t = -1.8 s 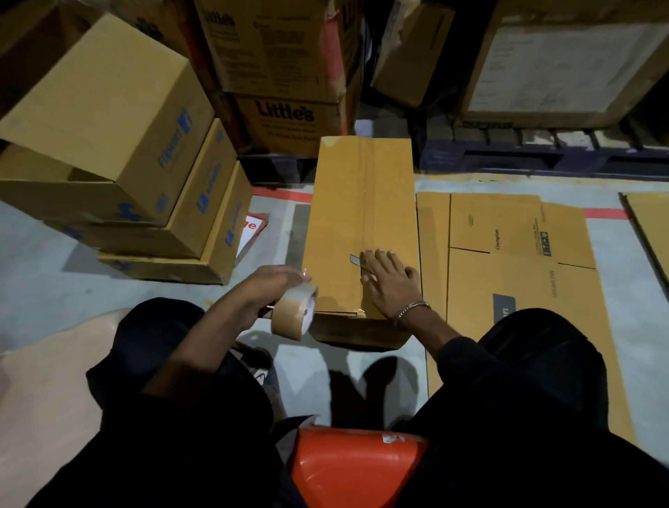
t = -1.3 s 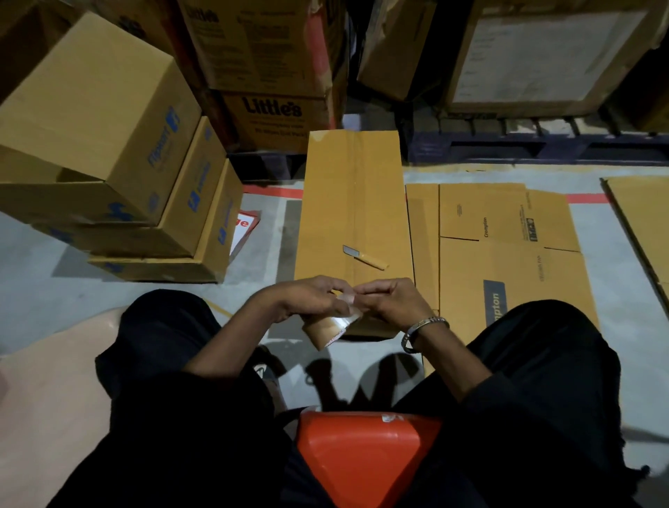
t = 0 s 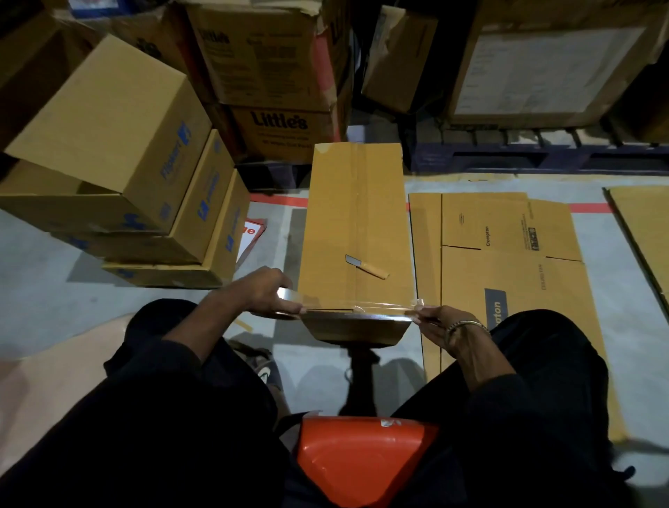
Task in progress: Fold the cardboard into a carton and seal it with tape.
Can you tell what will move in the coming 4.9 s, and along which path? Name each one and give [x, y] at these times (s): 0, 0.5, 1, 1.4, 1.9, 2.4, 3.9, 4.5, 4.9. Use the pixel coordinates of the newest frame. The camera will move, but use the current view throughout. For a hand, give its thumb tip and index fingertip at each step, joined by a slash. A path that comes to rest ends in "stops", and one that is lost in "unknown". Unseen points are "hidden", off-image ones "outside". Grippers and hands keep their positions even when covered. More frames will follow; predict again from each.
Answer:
brown Crompton carton: [356, 241] [356, 241] [356, 241] [356, 241] [357, 234] [356, 234] [363, 225] stops
roll of clear packing tape: [278, 304] [258, 306] [265, 317] [275, 313] [277, 313] [276, 313] [290, 324] stops
small knife with tan handle: [366, 267] [366, 267] [366, 267] [366, 267] [366, 267] [366, 267] [366, 267] [375, 251] [350, 275]
left hand: [306, 310]/[280, 302] [286, 309]/[255, 305] [293, 305]/[268, 312] [295, 307]/[270, 313] [296, 307]/[272, 309] [297, 306]/[271, 311] [314, 312]/[301, 306] [308, 311]/[308, 312] [308, 312]/[308, 315]
right hand: [417, 315]/[416, 314] [430, 318]/[428, 314] [436, 321]/[426, 321] [415, 320]/[416, 324] [308, 310]/[314, 306] [335, 314]/[339, 308] [421, 268]/[429, 250] [402, 265]/[404, 257] [375, 280]/[370, 283]

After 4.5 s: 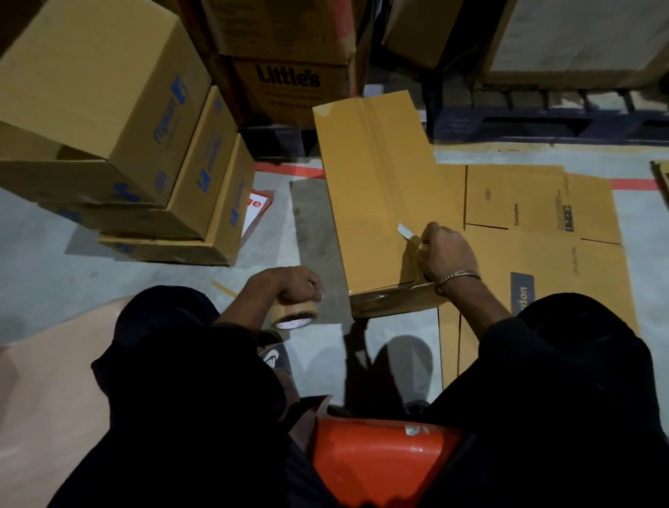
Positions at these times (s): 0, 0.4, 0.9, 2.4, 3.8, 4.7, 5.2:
brown Crompton carton: [382, 204] [382, 204] [382, 204] [382, 204] [382, 204] [385, 205] [399, 218]
roll of clear packing tape: [295, 312] [297, 312] [297, 313] [288, 305] [297, 278] [330, 244] [324, 271]
small knife with tan handle: [414, 239] [389, 270] [348, 299] [362, 287] [391, 240] [408, 279] [408, 279]
left hand: [320, 297]/[321, 299] [321, 299]/[321, 301] [321, 301]/[320, 303] [308, 295]/[304, 293] [303, 249]/[300, 254] [331, 235]/[327, 219] [323, 259]/[322, 249]
right hand: [429, 248]/[431, 239] [400, 266]/[393, 269] [359, 297]/[361, 299] [362, 279]/[375, 279] [380, 264]/[395, 252] [436, 206]/[449, 215] [442, 240]/[452, 238]

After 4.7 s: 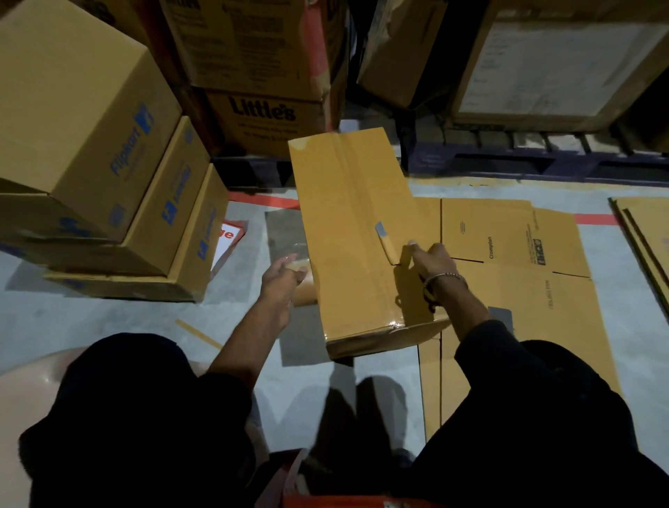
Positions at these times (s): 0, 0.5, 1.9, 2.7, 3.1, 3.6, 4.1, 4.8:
brown Crompton carton: [362, 241] [376, 253] [368, 288] stops
roll of clear packing tape: [302, 284] [295, 315] [306, 256] [343, 208] [341, 180] [284, 170] [278, 172] [282, 193]
left hand: [304, 274]/[300, 258] [294, 302]/[294, 291] [319, 253]/[336, 235] [360, 196]/[360, 178] [363, 173]/[348, 173] [309, 157]/[286, 166] [303, 162]/[281, 169] [307, 172]/[285, 188]
right hand: [412, 244]/[426, 253] [420, 280]/[430, 278] [383, 248]/[387, 227] [365, 189]/[366, 188] [380, 173]/[379, 173] [430, 158]/[433, 160] [425, 172]/[424, 170] [411, 183]/[409, 184]

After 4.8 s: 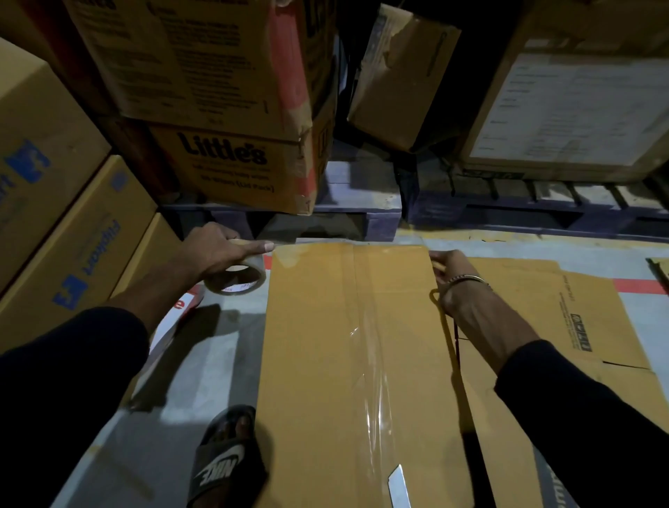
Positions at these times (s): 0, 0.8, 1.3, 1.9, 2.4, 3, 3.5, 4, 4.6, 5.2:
roll of clear packing tape: [234, 272] [235, 278] [236, 277] [235, 279] [237, 275] [234, 285] [224, 278] [223, 267] [201, 272] [198, 277]
small knife with tan handle: [399, 488] [399, 488] [399, 488] [399, 488] [399, 488] [399, 499] [379, 351] [274, 253] [267, 257] [260, 260]
left hand: [273, 243]/[241, 262] [269, 242]/[246, 262] [271, 243]/[242, 267] [245, 246]/[243, 265] [251, 246]/[237, 268] [244, 250]/[236, 269] [228, 259]/[234, 266] [233, 252]/[233, 251] [223, 264]/[236, 254] [229, 252]/[232, 252]
right hand: [425, 258]/[421, 258] [266, 245]/[273, 248] [329, 238]/[342, 251] [408, 240]/[412, 252] [413, 290]/[420, 272] outside [357, 358]/[361, 350] [254, 261]/[263, 241] [246, 265]/[255, 251] [240, 268]/[247, 266]

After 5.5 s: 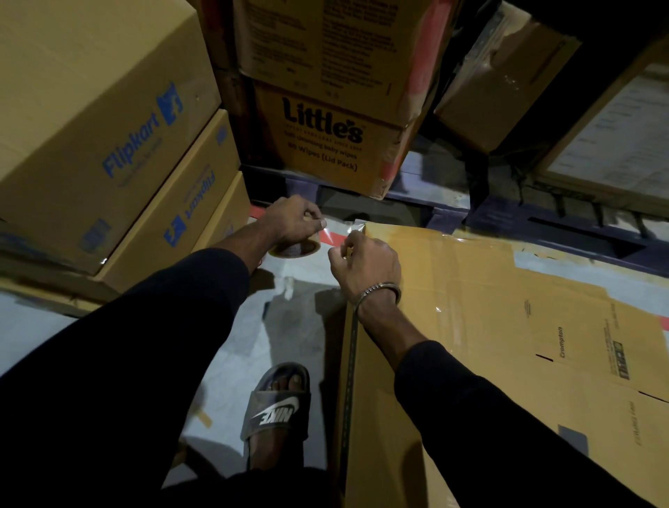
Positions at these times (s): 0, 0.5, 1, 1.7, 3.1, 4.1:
roll of clear packing tape: [295, 241] [282, 255] [274, 250] outside outside hidden
small knife with tan handle: [346, 247] [403, 205] [393, 205] [164, 285] outside outside
left hand: [326, 222]/[323, 223] [308, 231]/[305, 235] [296, 224]/[295, 227] outside outside outside
right hand: [341, 244]/[349, 246] [378, 216]/[391, 211] [353, 240]/[379, 215] [153, 323]/[147, 316] outside outside

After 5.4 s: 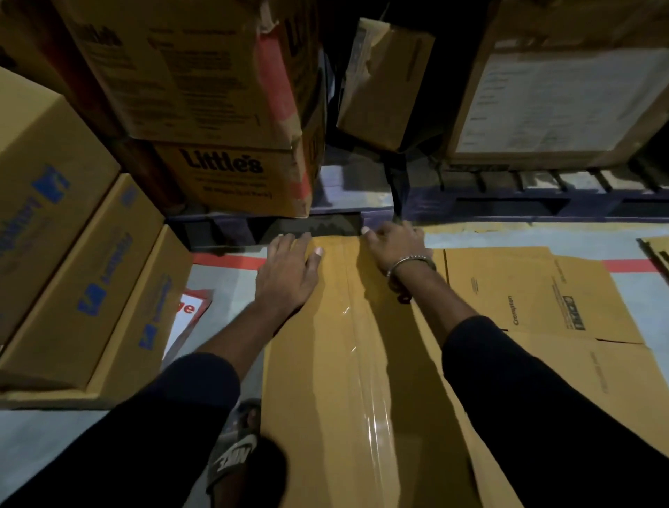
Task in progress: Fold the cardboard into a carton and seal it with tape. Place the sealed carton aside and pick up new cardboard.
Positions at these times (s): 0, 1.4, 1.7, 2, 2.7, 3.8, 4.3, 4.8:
brown Crompton carton: [361, 372] [316, 338] [297, 349] [292, 348] [299, 339] [334, 408] [333, 414] [351, 395]
left hand: [315, 251]/[304, 240] [239, 377]/[144, 291] [214, 378]/[151, 316] [210, 384]/[139, 322] [216, 361]/[169, 326] outside outside/[274, 486] [291, 498]/[260, 477]
right hand: [366, 233]/[377, 231] [387, 315]/[446, 289] [291, 353]/[451, 258] [295, 320]/[437, 262] [346, 285]/[414, 286] outside [394, 492]/[433, 432] [464, 432]/[461, 421]

